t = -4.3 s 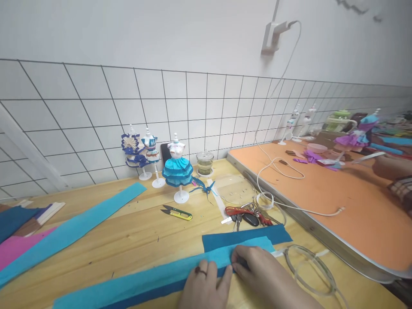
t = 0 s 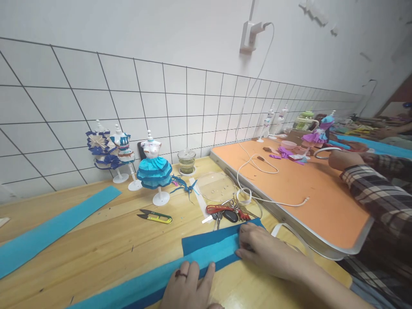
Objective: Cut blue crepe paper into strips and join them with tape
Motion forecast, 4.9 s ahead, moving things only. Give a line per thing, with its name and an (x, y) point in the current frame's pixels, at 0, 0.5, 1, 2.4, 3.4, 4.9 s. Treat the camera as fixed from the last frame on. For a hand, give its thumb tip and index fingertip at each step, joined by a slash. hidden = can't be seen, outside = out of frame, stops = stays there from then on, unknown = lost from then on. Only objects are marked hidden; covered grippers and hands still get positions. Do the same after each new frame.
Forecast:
joined light and dark blue crepe paper strip: (169, 276) (171, 275) (173, 275) (182, 271) (144, 295) (152, 301)
right hand: (239, 252)/(248, 257) (239, 250)/(247, 257) (248, 248)/(252, 253) (286, 230)/(284, 236) (243, 296)/(229, 269) unknown

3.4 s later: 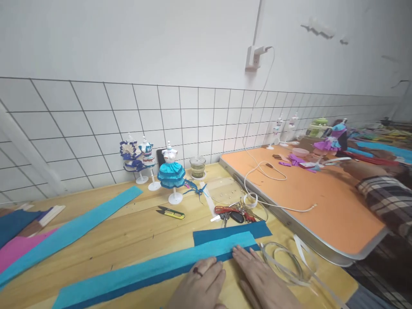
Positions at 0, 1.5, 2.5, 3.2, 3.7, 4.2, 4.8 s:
thin roll of white double-sided tape: (285, 262) (285, 262) (285, 262) (276, 252) (278, 249) (276, 242) (272, 231)
left hand: (226, 306)/(227, 274) outside/(121, 291) outside/(169, 279) (149, 279)/(152, 260) (140, 273)/(129, 275) (138, 276)/(124, 282) (138, 278)/(131, 279)

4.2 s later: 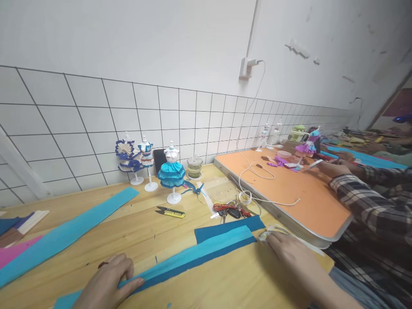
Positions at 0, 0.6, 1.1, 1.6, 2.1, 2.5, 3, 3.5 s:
joined light and dark blue crepe paper strip: (167, 268) (169, 266) (167, 269) (165, 272) (164, 274) (161, 274) (163, 269) (160, 272)
thin roll of white double-sided tape: (272, 231) (271, 220) (264, 205) (260, 201) (257, 195) (258, 182) (259, 166) (260, 157)
left hand: (143, 277)/(128, 285) (144, 278)/(136, 280) (143, 279)/(139, 276) (142, 280)/(139, 276) (142, 280)/(139, 277) (142, 281)/(138, 278) stops

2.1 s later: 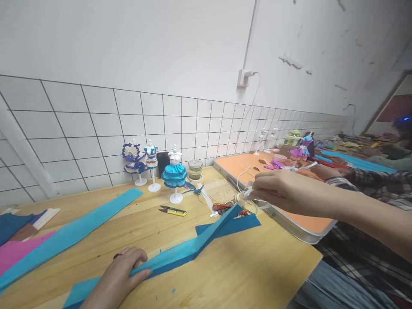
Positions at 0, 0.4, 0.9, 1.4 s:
thin roll of white double-sided tape: (249, 191) (250, 180) (249, 167) (247, 159)
right hand: (254, 195)/(266, 202) (257, 185)/(267, 192) (259, 167)/(262, 175) (260, 164)/(274, 172)

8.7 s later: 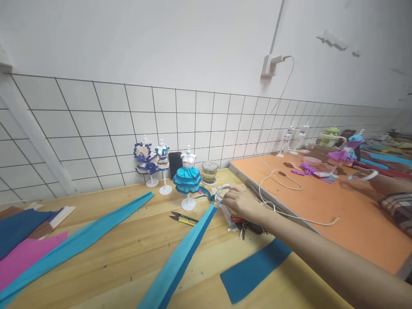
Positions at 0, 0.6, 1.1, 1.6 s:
joined light and dark blue crepe paper strip: hidden (168, 289) (171, 289) (184, 269)
thin roll of white double-sided tape: (224, 195) (221, 208) stops
short dark blue crepe paper strip: (256, 269) (256, 269) (273, 267) (274, 280)
right hand: (226, 205)/(222, 206) (242, 224)/(231, 222) outside/(252, 302) (287, 284)/(281, 272)

